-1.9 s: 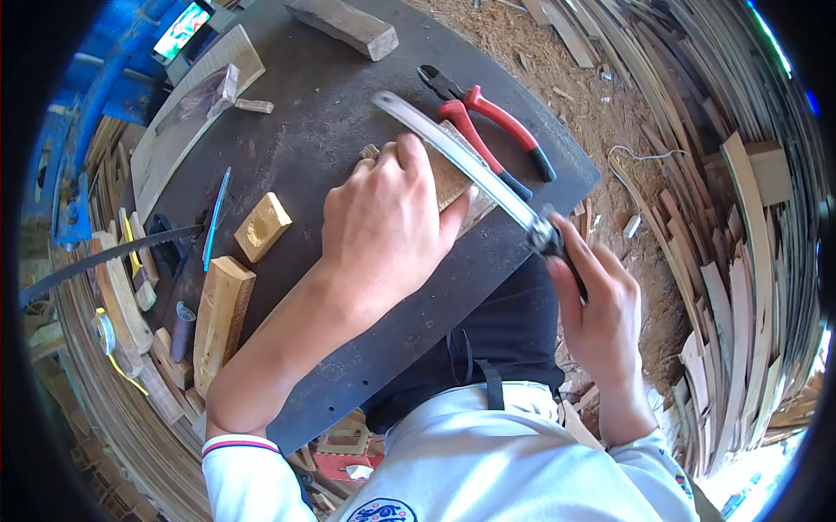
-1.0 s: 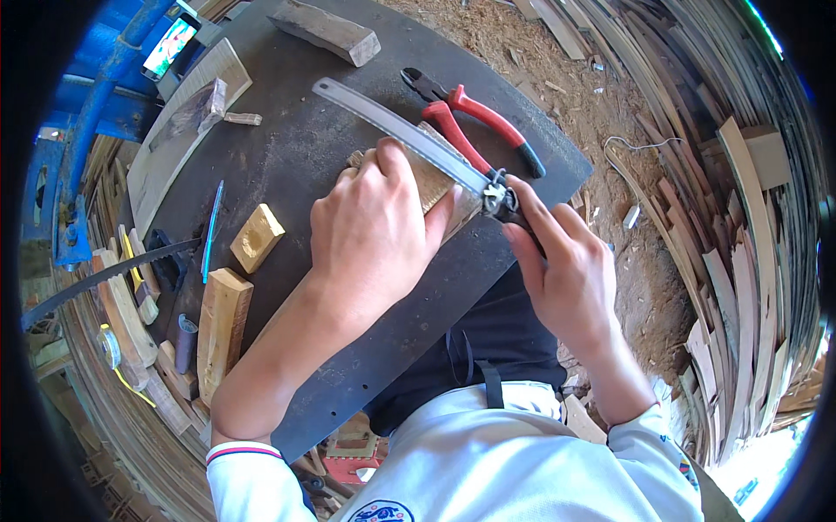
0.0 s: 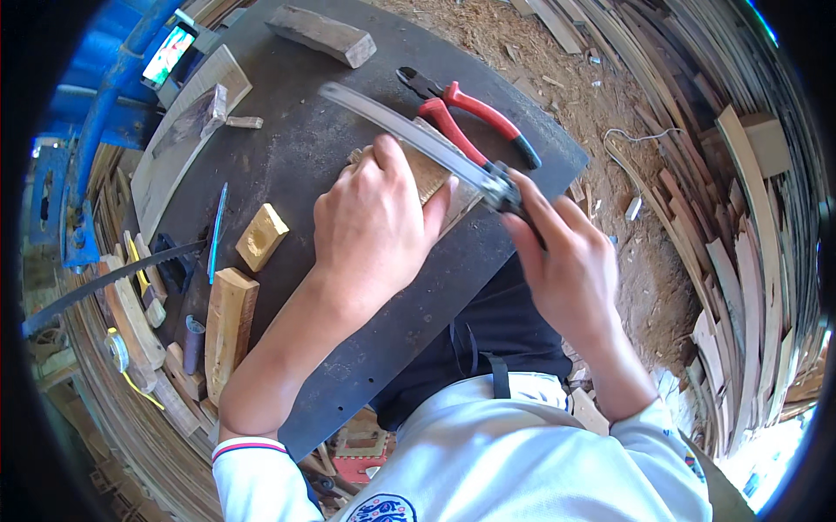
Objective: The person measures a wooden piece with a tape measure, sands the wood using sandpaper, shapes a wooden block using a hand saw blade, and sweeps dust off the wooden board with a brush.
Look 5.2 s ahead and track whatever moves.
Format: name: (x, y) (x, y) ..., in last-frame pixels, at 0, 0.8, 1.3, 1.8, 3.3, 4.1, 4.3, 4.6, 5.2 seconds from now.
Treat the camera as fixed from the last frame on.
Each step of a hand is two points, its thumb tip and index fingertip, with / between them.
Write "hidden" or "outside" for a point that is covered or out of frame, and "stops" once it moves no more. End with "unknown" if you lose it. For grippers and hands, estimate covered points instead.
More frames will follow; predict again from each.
hand saw blade with black handle: (466, 170) (491, 125) (500, 171) (483, 184) (504, 183) (471, 152) (491, 180) (483, 179) (495, 186)
left hand: (445, 182)/(388, 161) (453, 187)/(392, 162) (454, 193)/(393, 160) (457, 197)/(395, 166) (461, 196)/(395, 173) (454, 196)/(393, 169) stops
right hand: (516, 233)/(523, 184) (534, 178)/(542, 149) (546, 238)/(549, 194) (536, 249)/(531, 208) (551, 230)/(545, 277) (535, 211)/(505, 255) (540, 224)/(512, 269) (531, 236)/(530, 239) (537, 238)/(541, 271)

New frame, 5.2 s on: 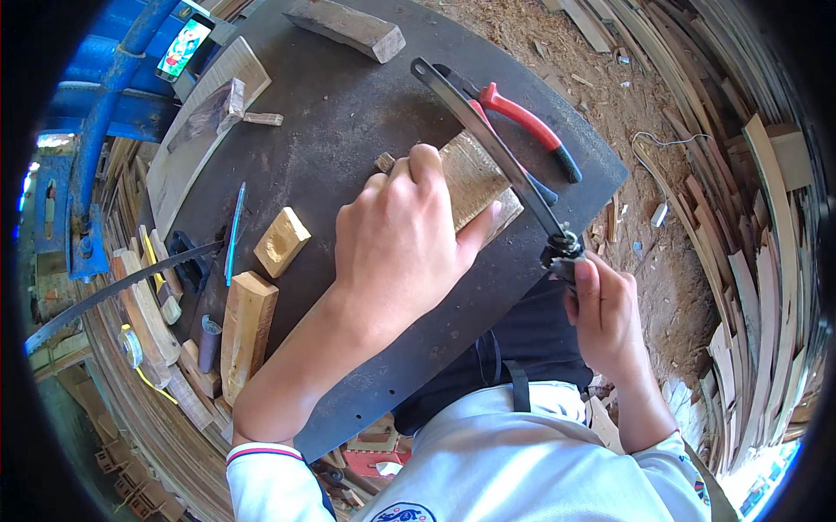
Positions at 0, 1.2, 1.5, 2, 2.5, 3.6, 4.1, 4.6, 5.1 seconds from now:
hand saw blade with black handle: (530, 197) (526, 186) (515, 162) (527, 179) (528, 180) (521, 160) (501, 142) (491, 150) (506, 168)
right hand: (571, 256)/(573, 289) (569, 237)/(541, 282) (567, 229)/(540, 278) (570, 235)/(543, 283) (568, 232)/(539, 282) (565, 219)/(531, 276) (556, 220)/(547, 253) (541, 231)/(549, 252) (558, 236)/(545, 268)

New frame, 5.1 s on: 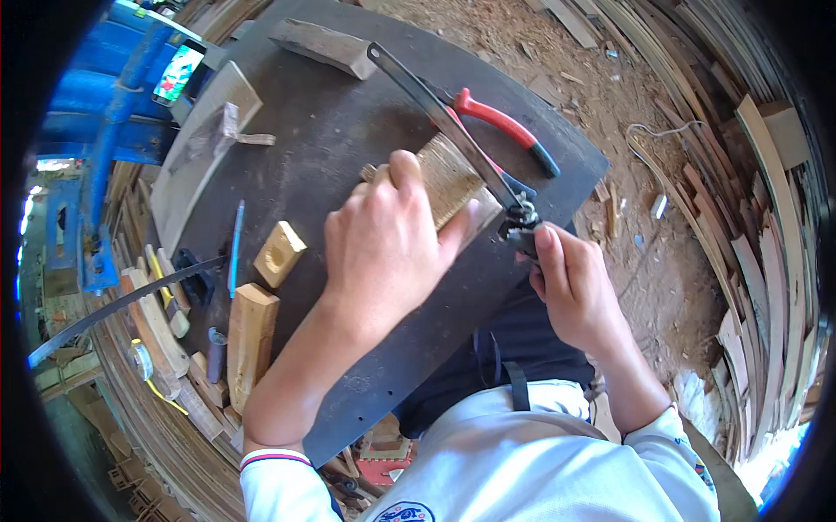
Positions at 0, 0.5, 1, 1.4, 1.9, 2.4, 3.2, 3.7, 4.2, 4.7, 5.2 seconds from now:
hand saw blade with black handle: (486, 170) (493, 172) (489, 163) (502, 180) (487, 160) (483, 153) (476, 154) (564, 269) (614, 237) (556, 210) (531, 208)
rough wooden block: (443, 179) (449, 179) (449, 179) (450, 178) (450, 176) (453, 173) (452, 176) (454, 175) (446, 177) (441, 183) (411, 167)
left hand: (472, 203)/(404, 187) (472, 208)/(407, 179) (475, 204)/(408, 177) (475, 207)/(409, 179) (480, 202)/(413, 178) (477, 199)/(410, 180) (474, 199)/(409, 183) (475, 202)/(412, 183) (472, 205)/(410, 179) (468, 207)/(406, 176) (453, 189)/(371, 135)
right hand: (541, 231)/(533, 265) (548, 228)/(528, 271) (549, 225)/(528, 275) (553, 232)/(534, 285) (544, 228)/(533, 264) (532, 224)/(532, 252) (535, 223)/(540, 250) (600, 334)/(598, 348) (627, 289)/(610, 314) (571, 273)/(569, 271) (547, 283)/(556, 255)

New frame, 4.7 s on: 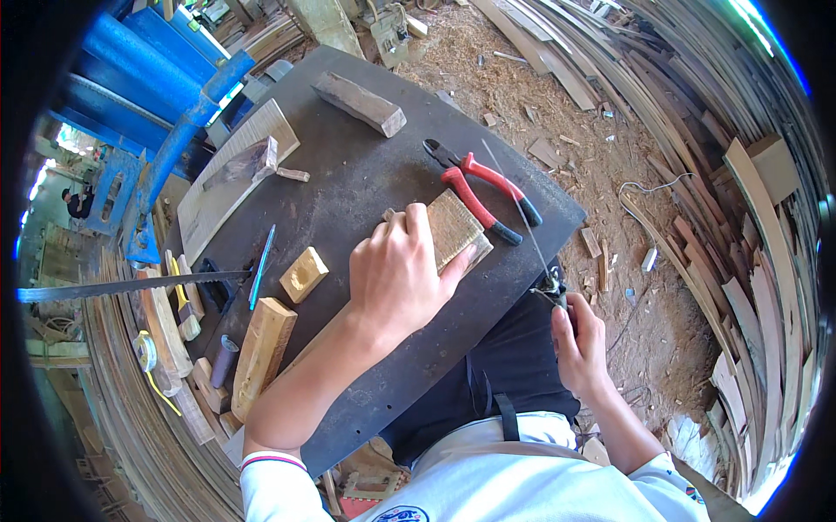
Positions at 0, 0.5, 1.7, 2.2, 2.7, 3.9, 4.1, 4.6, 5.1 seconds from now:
hand saw blade with black handle: (539, 253) (519, 250) (335, 234) (335, 234) (335, 234) (380, 166) (384, 154) (324, 148) (324, 148)
rough wooden block: (447, 228) (425, 212) (311, 302) stops
yellow-handled brush: (183, 303) (183, 303) (183, 303) (183, 303) (183, 303) (254, 377) (289, 349) (330, 323) (344, 330)
left hand: (468, 249)/(419, 221) (457, 231)/(396, 184) (207, 483)/(134, 376) unknown
right hand: (553, 308)/(553, 309) (533, 317)/(541, 295) (429, 315)/(384, 186) (270, 305)/(177, 265) (192, 300)/(140, 300) (441, 193)/(426, 171) (454, 189)/(443, 166) (348, 265)/(321, 210) (311, 350)/(326, 349)

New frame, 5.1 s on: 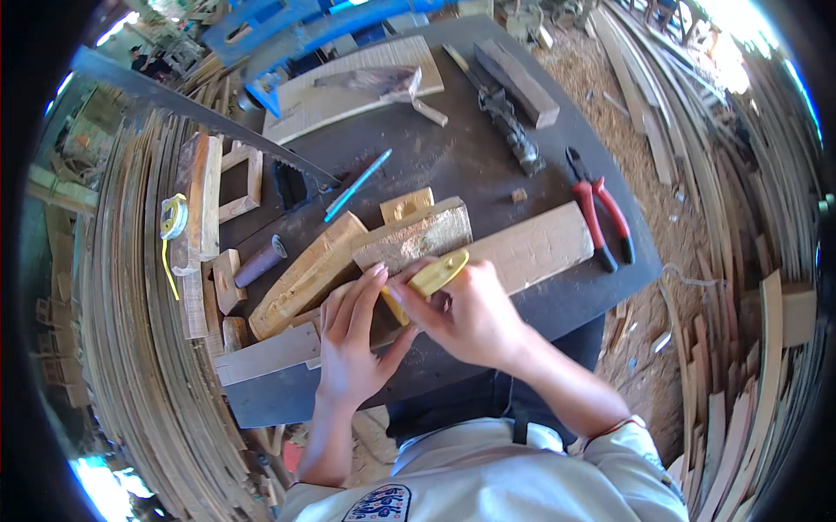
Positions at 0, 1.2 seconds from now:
yellow-handled brush: (425, 282) (458, 322)
right hand: (401, 288)/(413, 293) (443, 324)/(449, 313)

